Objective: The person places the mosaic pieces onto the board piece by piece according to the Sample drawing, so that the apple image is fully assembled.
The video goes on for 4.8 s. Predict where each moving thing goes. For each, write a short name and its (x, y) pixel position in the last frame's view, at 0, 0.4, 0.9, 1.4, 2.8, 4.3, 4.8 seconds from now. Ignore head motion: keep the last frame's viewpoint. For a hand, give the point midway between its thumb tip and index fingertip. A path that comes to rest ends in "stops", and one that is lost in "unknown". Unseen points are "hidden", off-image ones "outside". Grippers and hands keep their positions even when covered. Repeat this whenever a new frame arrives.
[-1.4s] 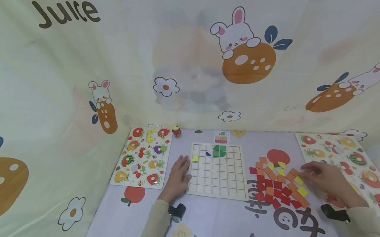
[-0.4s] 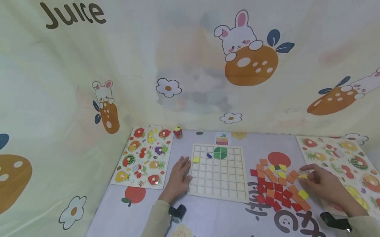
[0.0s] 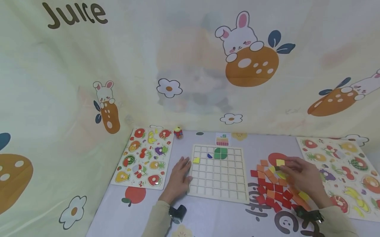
yellow square mosaic tile: (280, 163) (238, 156) (210, 158) (203, 160) stops
yellow square mosaic tile: (273, 169) (273, 169) (273, 169) (273, 169) hidden (266, 154) (242, 156)
right hand: (283, 162) (244, 155) (217, 158) (210, 159) (264, 159) (267, 153) (247, 150)

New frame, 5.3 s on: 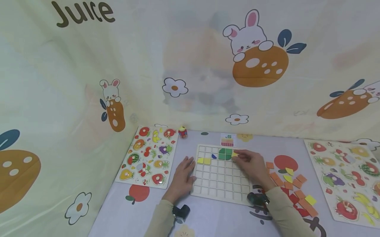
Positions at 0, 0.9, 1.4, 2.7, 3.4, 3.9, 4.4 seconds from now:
yellow square mosaic tile: (235, 155) (216, 161) stops
yellow square mosaic tile: (290, 171) (290, 171) (290, 171) (289, 171) (294, 167) (278, 158) (245, 157)
right hand: (239, 153) (220, 161) (220, 161) (290, 169) (293, 165) (280, 156) (250, 154)

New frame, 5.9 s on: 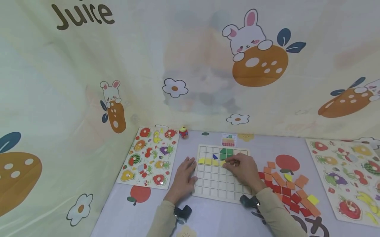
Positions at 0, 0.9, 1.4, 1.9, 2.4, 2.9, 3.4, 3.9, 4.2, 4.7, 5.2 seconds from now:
yellow square mosaic tile: (313, 199) (313, 199) (313, 199) (300, 184) (262, 165) (238, 162) (231, 163) stops
right hand: (230, 162) (307, 183) (311, 199) (302, 178) (267, 161) (243, 160) (237, 162) (237, 162) (241, 160) (286, 171) (289, 174)

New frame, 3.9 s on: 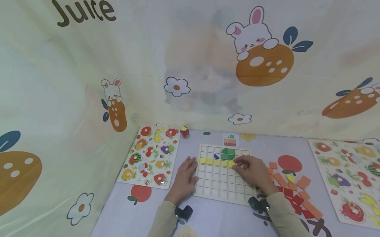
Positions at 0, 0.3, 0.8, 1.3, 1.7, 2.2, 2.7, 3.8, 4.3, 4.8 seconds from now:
yellow quarter-circle mosaic tile: (291, 178) (291, 178) (290, 177) (289, 176) (289, 171) (277, 164) (248, 159) (239, 165) stops
right hand: (238, 162) (243, 161) (288, 172) (291, 175) (295, 167) (280, 161) (252, 158) (244, 164) (248, 161) (270, 162)

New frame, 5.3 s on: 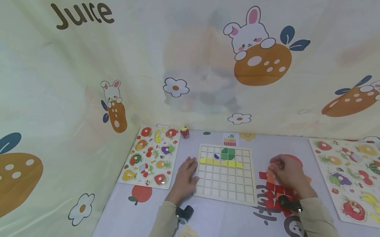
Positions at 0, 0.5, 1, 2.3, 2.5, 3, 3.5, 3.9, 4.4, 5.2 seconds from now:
orange square mosaic tile: (274, 164) (272, 160) (248, 168) (240, 172) stops
orange square mosaic tile: (270, 171) (270, 171) hidden hidden hidden (270, 172) (268, 168) (252, 170) (241, 179) (240, 180)
right hand: (273, 164) (273, 157) (251, 165) (259, 165) (271, 166) (272, 170) (268, 162) (255, 166) (245, 177) (244, 177)

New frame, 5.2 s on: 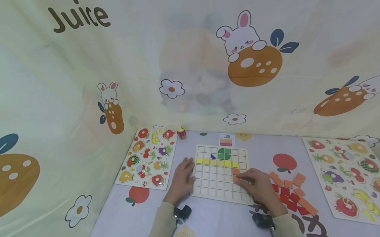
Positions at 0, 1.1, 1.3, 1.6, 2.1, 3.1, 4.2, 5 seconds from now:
orange square mosaic tile: (273, 175) (274, 174) (273, 167) (257, 164) (238, 167) (228, 170) stops
orange square mosaic tile: (265, 178) (265, 178) (265, 178) hidden hidden hidden (265, 178) (249, 168)
right hand: (240, 176) (275, 170) (273, 163) (261, 160) (243, 165) (235, 168) (267, 176) (253, 166)

